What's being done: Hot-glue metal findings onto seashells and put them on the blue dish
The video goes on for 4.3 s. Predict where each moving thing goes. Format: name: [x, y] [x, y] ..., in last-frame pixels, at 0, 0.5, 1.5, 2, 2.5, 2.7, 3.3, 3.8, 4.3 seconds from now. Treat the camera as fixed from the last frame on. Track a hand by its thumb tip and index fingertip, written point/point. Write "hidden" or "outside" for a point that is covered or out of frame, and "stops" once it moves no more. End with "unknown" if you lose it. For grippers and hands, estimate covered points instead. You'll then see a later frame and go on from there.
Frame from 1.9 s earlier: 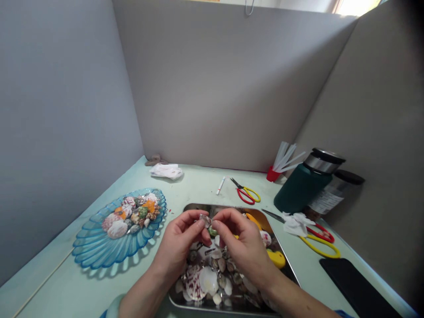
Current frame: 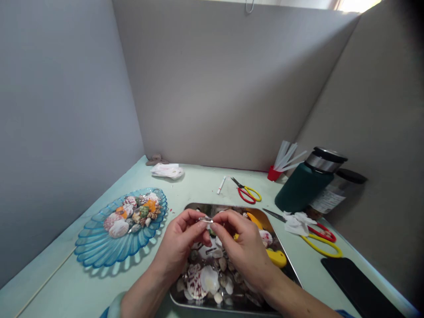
right hand: [215, 224]/[212, 229] [214, 223]/[212, 227] [213, 230]/[210, 225] [217, 225]/[214, 230] [217, 225]/[215, 230] [217, 224]/[215, 228] [221, 221]/[214, 223] [279, 230]/[274, 239] [360, 309]/[372, 286]

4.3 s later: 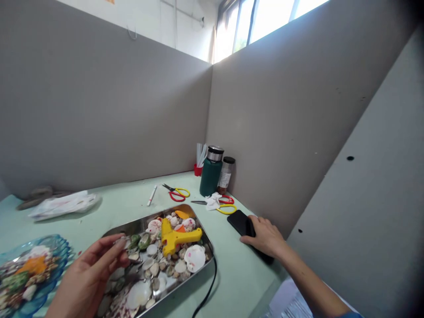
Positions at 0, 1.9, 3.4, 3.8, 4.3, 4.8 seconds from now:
left hand: [129, 244]/[124, 237] [126, 246]/[121, 234] [118, 239]/[123, 237] [116, 239]/[118, 237] [123, 244]/[126, 239] [124, 245]/[128, 241]
right hand: [244, 237]/[247, 220] [126, 235]/[130, 233] [131, 245]/[128, 243] [122, 247]/[122, 244] [130, 242]/[130, 237] [130, 243]/[133, 237]

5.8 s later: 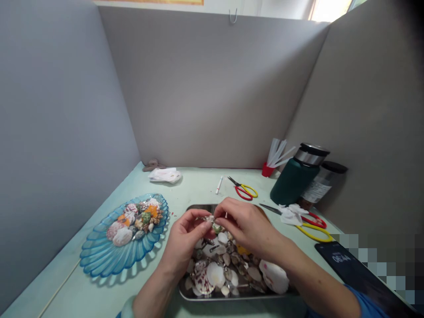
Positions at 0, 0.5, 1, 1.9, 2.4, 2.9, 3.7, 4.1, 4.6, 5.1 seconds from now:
left hand: [211, 222]/[209, 215] [211, 223]/[211, 209] [212, 223]/[212, 209] [212, 224]/[213, 212] [210, 222]/[209, 213] [209, 220]/[208, 216] [208, 222]/[209, 218] [209, 220]/[206, 211] [214, 225]/[212, 221] [215, 226]/[212, 227]
right hand: [220, 219]/[218, 222] [218, 220]/[216, 223] [217, 219]/[213, 224] [218, 220]/[212, 225] [216, 219]/[207, 222] [216, 220]/[215, 222] [216, 222]/[214, 218] [218, 220]/[218, 222] stops

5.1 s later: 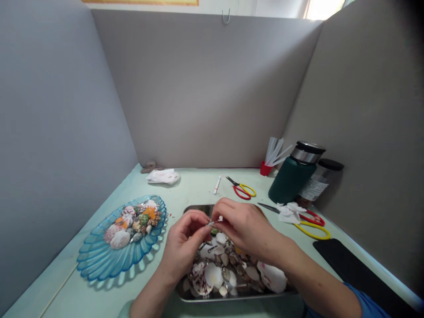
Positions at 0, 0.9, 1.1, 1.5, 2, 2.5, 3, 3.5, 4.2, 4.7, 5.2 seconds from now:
small seashell with metal clip: [211, 224] [213, 225] [212, 222] [213, 219] [149, 224] [139, 241] stops
yellow hot glue gun: [240, 244] [240, 244] [240, 244] [240, 244] [240, 244] [240, 244] [240, 244] [240, 244] [240, 244] [244, 235] [244, 236]
left hand: [211, 227]/[209, 227] [211, 229]/[206, 223] [211, 227]/[206, 222] [211, 226]/[206, 220] [213, 237]/[219, 234] [213, 239]/[220, 238] [197, 220]/[200, 221] [198, 239]/[203, 234] [197, 226]/[198, 226] [208, 241]/[211, 245] [198, 241]/[199, 245]
right hand: [217, 222]/[216, 223] [217, 223]/[214, 223] [218, 225]/[214, 224] [218, 219]/[217, 222] [150, 226]/[149, 224] [168, 206]/[169, 208] [247, 224]/[248, 229] [242, 222]/[242, 227] [248, 234]/[251, 235] [251, 243]/[255, 238] [255, 249]/[253, 237]

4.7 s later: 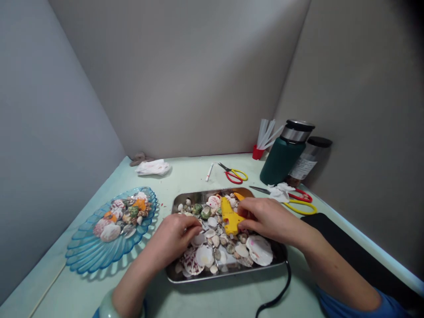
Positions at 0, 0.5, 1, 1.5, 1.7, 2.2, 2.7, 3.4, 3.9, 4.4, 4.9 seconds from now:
yellow hot glue gun: [232, 217] [233, 218] [239, 194] [236, 201] [232, 204] [238, 201] [239, 207] [227, 226] [225, 227] stops
silver metal hair clip: hidden hidden hidden [213, 225] [213, 227] [216, 223] [200, 212] [192, 205] stops
left hand: [198, 226]/[202, 230] [188, 227]/[190, 231] [192, 217]/[196, 219] [211, 225]/[208, 227] [214, 227]/[211, 230] [217, 228]/[215, 227] [201, 213]/[201, 215] [193, 207]/[194, 209] [192, 206]/[193, 207] stops
right hand: [240, 224]/[243, 219] [244, 229]/[242, 218] [245, 209]/[239, 198] [222, 222]/[219, 209] [221, 226]/[217, 214] [221, 219]/[221, 208] [226, 220]/[224, 214] [225, 237]/[222, 229] [223, 234]/[220, 227] stops

